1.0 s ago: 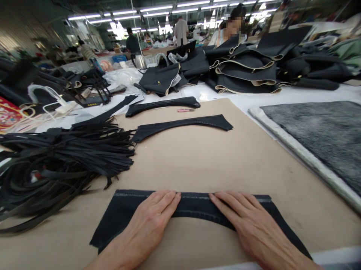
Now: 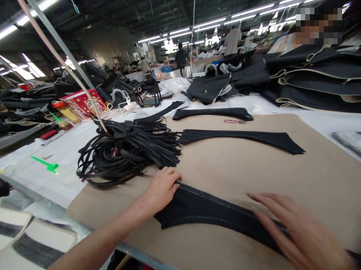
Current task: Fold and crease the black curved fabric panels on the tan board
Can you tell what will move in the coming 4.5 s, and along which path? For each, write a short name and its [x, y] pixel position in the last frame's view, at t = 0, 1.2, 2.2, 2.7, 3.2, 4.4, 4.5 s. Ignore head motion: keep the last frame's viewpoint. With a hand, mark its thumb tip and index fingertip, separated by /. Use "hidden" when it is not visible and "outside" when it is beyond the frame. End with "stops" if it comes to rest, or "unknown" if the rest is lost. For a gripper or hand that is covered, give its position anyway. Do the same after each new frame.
black curved fabric panel: [231, 215] [261, 230] [240, 225] [237, 220] [236, 218] [248, 224] [251, 225]
left hand: [178, 183]/[183, 182] [179, 185]/[185, 180] [192, 217]/[207, 205] [191, 217]/[206, 205] [190, 216]/[206, 204] [186, 208]/[203, 195] [185, 208]/[205, 196]
right hand: [258, 212]/[246, 197] [193, 197]/[190, 192] [214, 199]/[212, 204] [215, 197]/[215, 205] [216, 199]/[213, 207] [223, 203]/[214, 199] [227, 203]/[218, 200]

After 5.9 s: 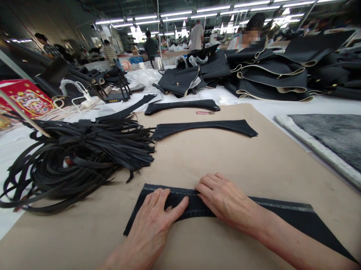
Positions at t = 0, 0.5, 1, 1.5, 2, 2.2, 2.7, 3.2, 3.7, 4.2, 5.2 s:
black curved fabric panel: [221, 207] [221, 206] [220, 206] [220, 206] [216, 206] [218, 206] [201, 205] [204, 205] [204, 206] [204, 205] [219, 205]
left hand: [164, 209]/[188, 198] [165, 209]/[187, 198] [164, 210]/[187, 198] [161, 212]/[188, 198] [161, 210]/[183, 193] [165, 208]/[184, 193] [145, 188]/[153, 180] [144, 189]/[148, 188] [144, 187]/[150, 190] [150, 191]/[153, 189] [153, 199]/[169, 190]
right hand: [202, 194]/[202, 198] [202, 193]/[202, 199] [204, 193]/[204, 201] [206, 196]/[205, 204] [223, 206]/[199, 196] [219, 203]/[194, 189] [206, 200]/[188, 195] [171, 189]/[168, 191] [165, 190]/[161, 189] [169, 194]/[164, 197] [188, 196]/[185, 196]

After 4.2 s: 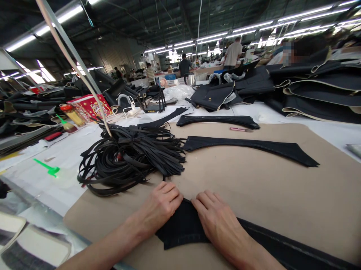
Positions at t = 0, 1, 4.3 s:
black curved fabric panel: [243, 235] [264, 243] [296, 255]
left hand: [183, 201]/[184, 199] [184, 209]/[200, 205] [271, 246]/[292, 249]
right hand: [199, 210]/[194, 211] [221, 219]/[217, 218] [322, 262]/[313, 259]

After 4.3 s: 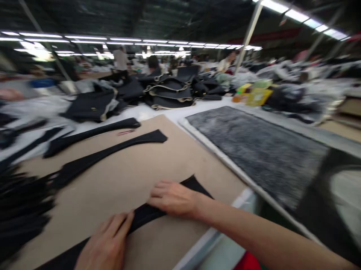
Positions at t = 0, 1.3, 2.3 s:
black curved fabric panel: [138, 218] [138, 216] [151, 209]
left hand: [124, 228]/[139, 214] [137, 221]/[150, 200] [150, 207]/[166, 190]
right hand: [147, 209]/[148, 210] [166, 190]/[167, 193] [183, 183]/[180, 186]

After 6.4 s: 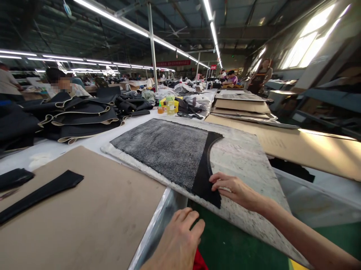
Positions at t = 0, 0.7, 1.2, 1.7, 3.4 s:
black curved fabric panel: [204, 167] [203, 157] [195, 154] [180, 149] outside
left hand: [197, 236]/[208, 221] [205, 204]/[203, 188] [203, 202]/[201, 192] [115, 185]/[136, 194] unknown
right hand: [219, 188]/[213, 193] [213, 143]/[219, 148] unknown

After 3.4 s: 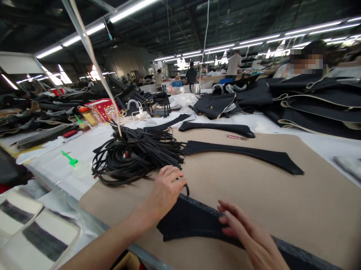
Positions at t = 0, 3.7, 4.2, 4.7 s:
black curved fabric panel: [243, 232] [236, 228] [252, 242] [261, 241]
left hand: [183, 182]/[188, 183] [181, 191]/[176, 196] [181, 193]/[174, 197] [180, 190]/[179, 189]

